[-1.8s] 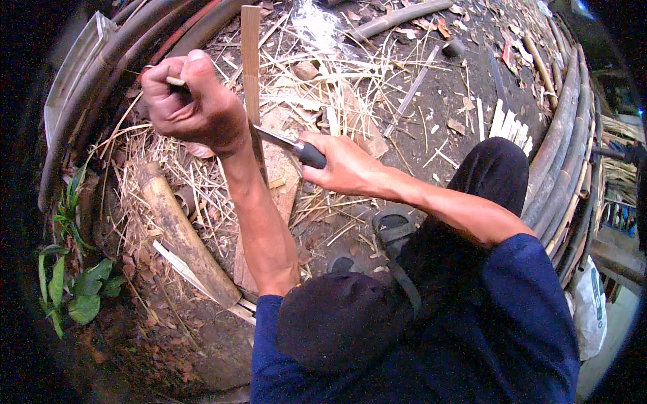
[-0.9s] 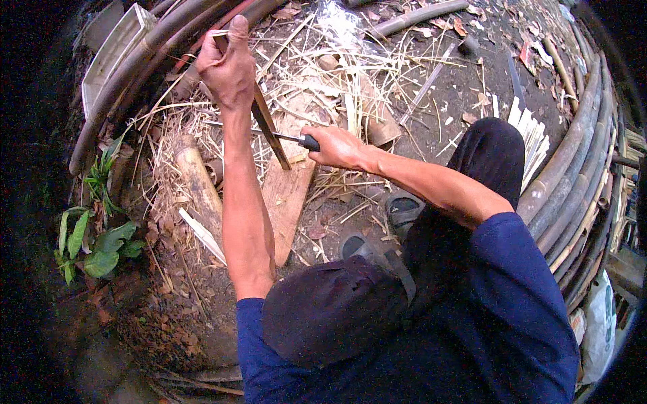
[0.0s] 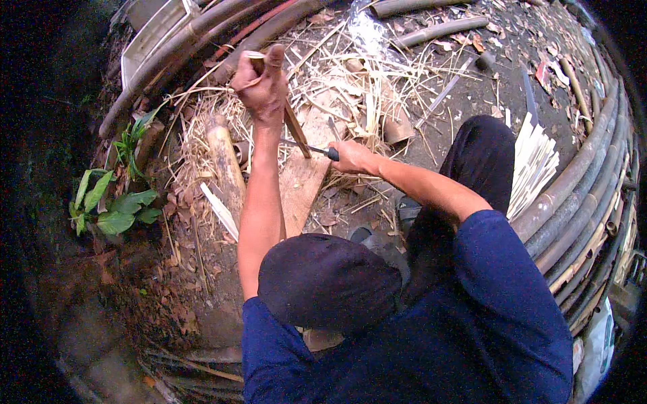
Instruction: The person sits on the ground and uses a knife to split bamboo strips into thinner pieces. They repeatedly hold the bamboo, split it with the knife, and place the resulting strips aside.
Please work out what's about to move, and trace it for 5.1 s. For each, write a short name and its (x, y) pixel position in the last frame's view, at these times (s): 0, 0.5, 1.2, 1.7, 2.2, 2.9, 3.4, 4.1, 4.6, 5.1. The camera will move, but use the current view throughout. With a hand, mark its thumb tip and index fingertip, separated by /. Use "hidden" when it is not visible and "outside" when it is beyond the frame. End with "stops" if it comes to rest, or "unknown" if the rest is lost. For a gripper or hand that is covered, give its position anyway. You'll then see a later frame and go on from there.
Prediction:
large knife with black handle: (303, 146) (322, 167) (324, 176) (324, 176) (324, 176) (324, 176) (324, 176) (326, 165) (359, 136) (316, 179)
flat bamboo strip: (287, 113) (228, 132) (316, 68) (425, 109) (415, 115) (516, 172) hidden hidden hidden hidden
flat bamboo strip: (221, 213) (221, 213) (221, 213) (221, 213) (221, 213) (230, 229) (235, 239) (241, 230) (190, 278) (240, 183)
left hand: (275, 52)/(265, 75) (143, 99)/(157, 110) (171, 99)/(138, 95) (351, 132)/(333, 130) (345, 143)/(328, 142) (225, 193)/(222, 185) (272, 262)/(267, 260) (258, 265)/(255, 265) (141, 321)/(143, 306) (171, 217)/(181, 193)
right hand: (333, 163)/(331, 155) (343, 178)/(347, 162) (452, 88)/(458, 81) (493, 111)/(500, 106) (471, 127)/(481, 127) (505, 187)/(506, 189) (524, 116)/(528, 106) (363, 182)/(356, 161) (362, 160)/(372, 158) (336, 206)/(340, 190)

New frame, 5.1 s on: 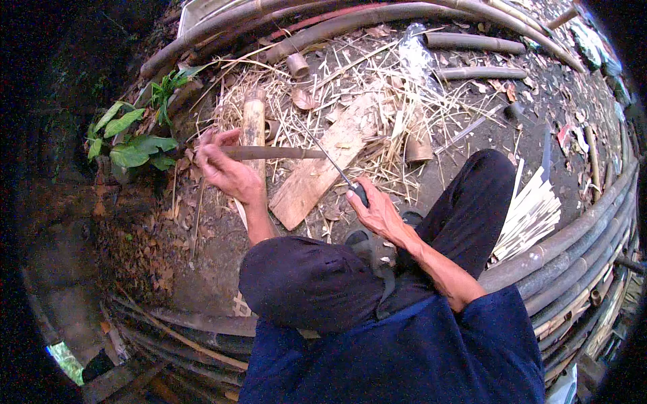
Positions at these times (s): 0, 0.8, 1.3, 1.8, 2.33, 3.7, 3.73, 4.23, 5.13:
large knife with black handle: (338, 168) (288, 163) (331, 169) (251, 167) (329, 162) (309, 164) (311, 167) (336, 167) (282, 176)
flat bamboo strip: (265, 153) (271, 162) (264, 156) (267, 161) (267, 155) (294, 167) (295, 169) (296, 162) (289, 172)
left hand: (198, 154)/(213, 137) (185, 172)/(212, 173) (185, 160)/(204, 161) (188, 177)/(204, 177) (189, 161)/(206, 162) (220, 169)/(230, 167) (223, 172)/(233, 171) (226, 175)/(236, 178) (206, 190)/(232, 195)
right hand: (348, 197)/(354, 186) (304, 193)/(312, 192) (340, 189)/(346, 191) (277, 204)/(286, 199) (340, 178)/(347, 183) (324, 191)/(329, 194) (323, 193)/(328, 198) (344, 188)/(349, 194) (312, 206)/(319, 202)

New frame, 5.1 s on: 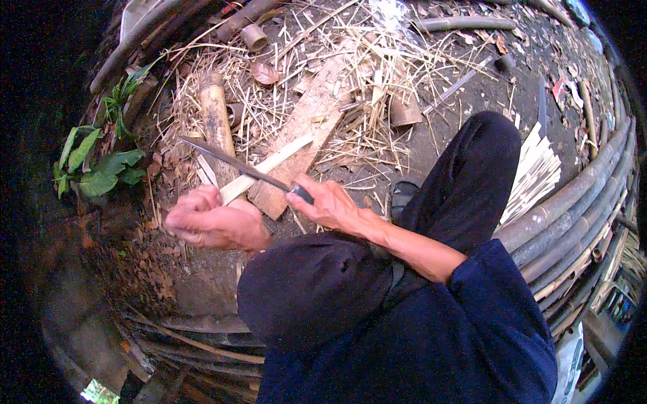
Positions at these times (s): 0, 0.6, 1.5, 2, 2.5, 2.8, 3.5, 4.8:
large knife with black handle: (251, 171) (293, 143) (265, 131) (291, 44) (277, 162) (290, 78) (333, 46) (282, 166)
flat bamboo strip: (251, 177) (254, 173) (237, 180) (268, 249) (279, 236) (266, 241) (244, 270) (224, 177)
left hand: (162, 223)/(193, 216) (157, 225)/(190, 217) (232, 169)/(240, 172) (272, 259)/(274, 243) (280, 257)/(275, 234) (274, 238)/(259, 220) (253, 287)/(247, 257) (166, 200)/(182, 190)
right hand: (291, 199)/(299, 191) (316, 166)/(327, 164) (312, 151)/(315, 129) (327, 74)/(332, 65) (325, 136)/(324, 126) (333, 102)/(336, 86) (363, 77)/(372, 69) (296, 183)/(300, 170)

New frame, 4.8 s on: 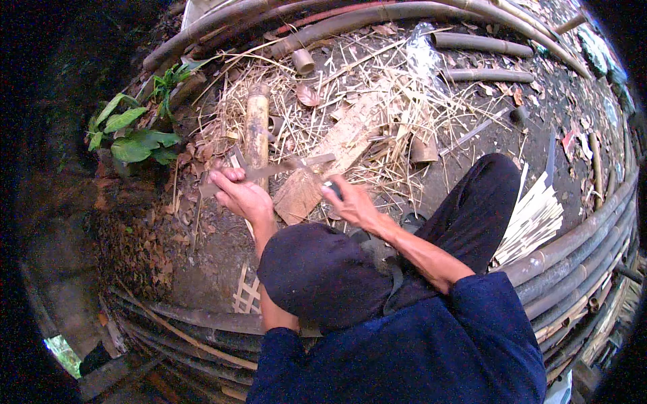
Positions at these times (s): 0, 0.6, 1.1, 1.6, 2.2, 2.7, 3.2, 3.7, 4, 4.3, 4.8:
large knife with black handle: (314, 177) (335, 160) (316, 159) (321, 174) (354, 152) (346, 159) (343, 165) (300, 185) (321, 160) (324, 168) (318, 187)
flat bamboo strip: (265, 172) (276, 182) (279, 175) (282, 175) (272, 152) (285, 171) (258, 171) (269, 183) (269, 181) (269, 184) (276, 179)
left hand: (209, 176)/(224, 173) (223, 194)/(239, 193) (221, 187)/(237, 186) (224, 184)/(239, 188) (284, 149)/(261, 147) (271, 159)/(280, 150) (268, 162)/(271, 166) (224, 187)/(250, 188) (215, 191)/(241, 192) (219, 196)/(242, 199) (225, 189)/(246, 196)
right hand: (324, 193)/(329, 184) (343, 173)/(351, 175) (336, 180)/(343, 181) (332, 188)/(340, 185) (365, 172)/(370, 178) (354, 186)/(360, 182) (352, 189)/(359, 185) (313, 201)/(319, 194) (334, 182)/(339, 186) (332, 183)/(337, 185) (326, 194)/(333, 197)

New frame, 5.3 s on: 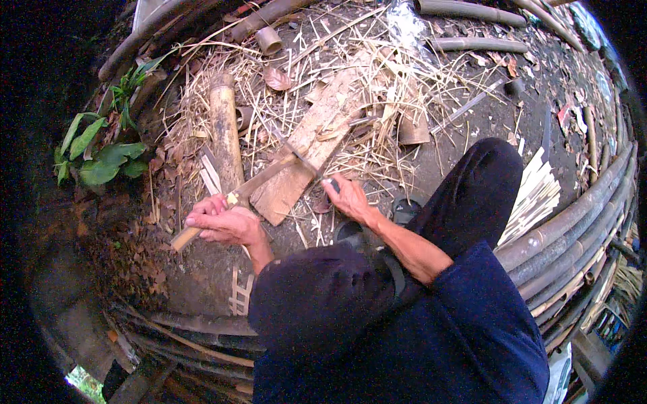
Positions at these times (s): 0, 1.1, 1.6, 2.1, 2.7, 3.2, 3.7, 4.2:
large knife with black handle: (306, 163) (353, 102) (288, 121) (285, 135) (284, 116) (302, 112) (344, 68) (304, 35)
flat bamboo strip: (240, 195) (239, 134) (278, 132) (297, 135) (295, 129) (308, 127) (311, 90) (307, 81)
left hand: (184, 219)/(211, 216) (232, 123)/(223, 113) (266, 135)/(294, 131) (288, 134)/(310, 137) (292, 126)/(310, 130) (308, 131)/(327, 129) (320, 115)/(305, 100) (264, 113)/(250, 96)
right hand: (325, 182)/(333, 183) (377, 161)/(387, 171) (365, 202)/(345, 156) (360, 208)/(341, 165) (355, 204)/(345, 158) (373, 208)/(366, 168) (396, 180)/(383, 139) (360, 93)/(360, 65)

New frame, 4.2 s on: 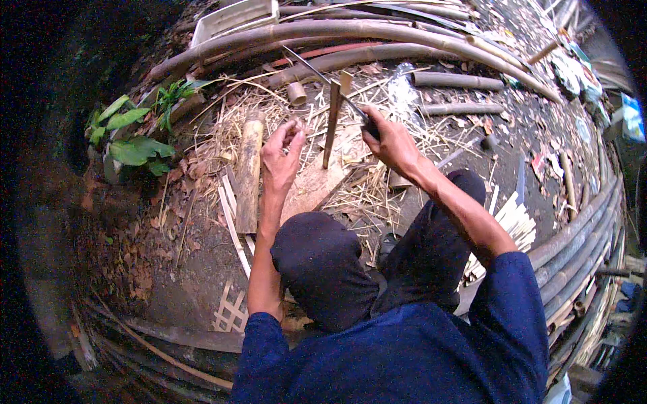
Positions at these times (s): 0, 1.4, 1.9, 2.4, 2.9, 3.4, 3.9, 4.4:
large knife with black handle: (336, 91) (356, 80) (348, 135) (342, 142) (322, 147) (306, 161) (276, 165) (308, 164)
flat bamboo strip: (333, 121) (353, 90) (352, 107) (346, 112) (319, 128) (298, 146) (299, 160) (307, 153)
left hand: (302, 135)/(294, 124) (350, 51)/(347, 67) (348, 51)/(346, 66) (341, 52)/(338, 69) (304, 80)/(302, 94) (255, 127)/(261, 126) (255, 144)/(260, 145) (261, 142)/(265, 140)
right hand: (365, 133)/(367, 116) (358, 101)/(361, 79) (356, 158)/(357, 153) (352, 163)/(356, 160) (338, 179)/(341, 173) (324, 197)/(327, 186) (311, 202)/(315, 193) (329, 196)/(335, 189)

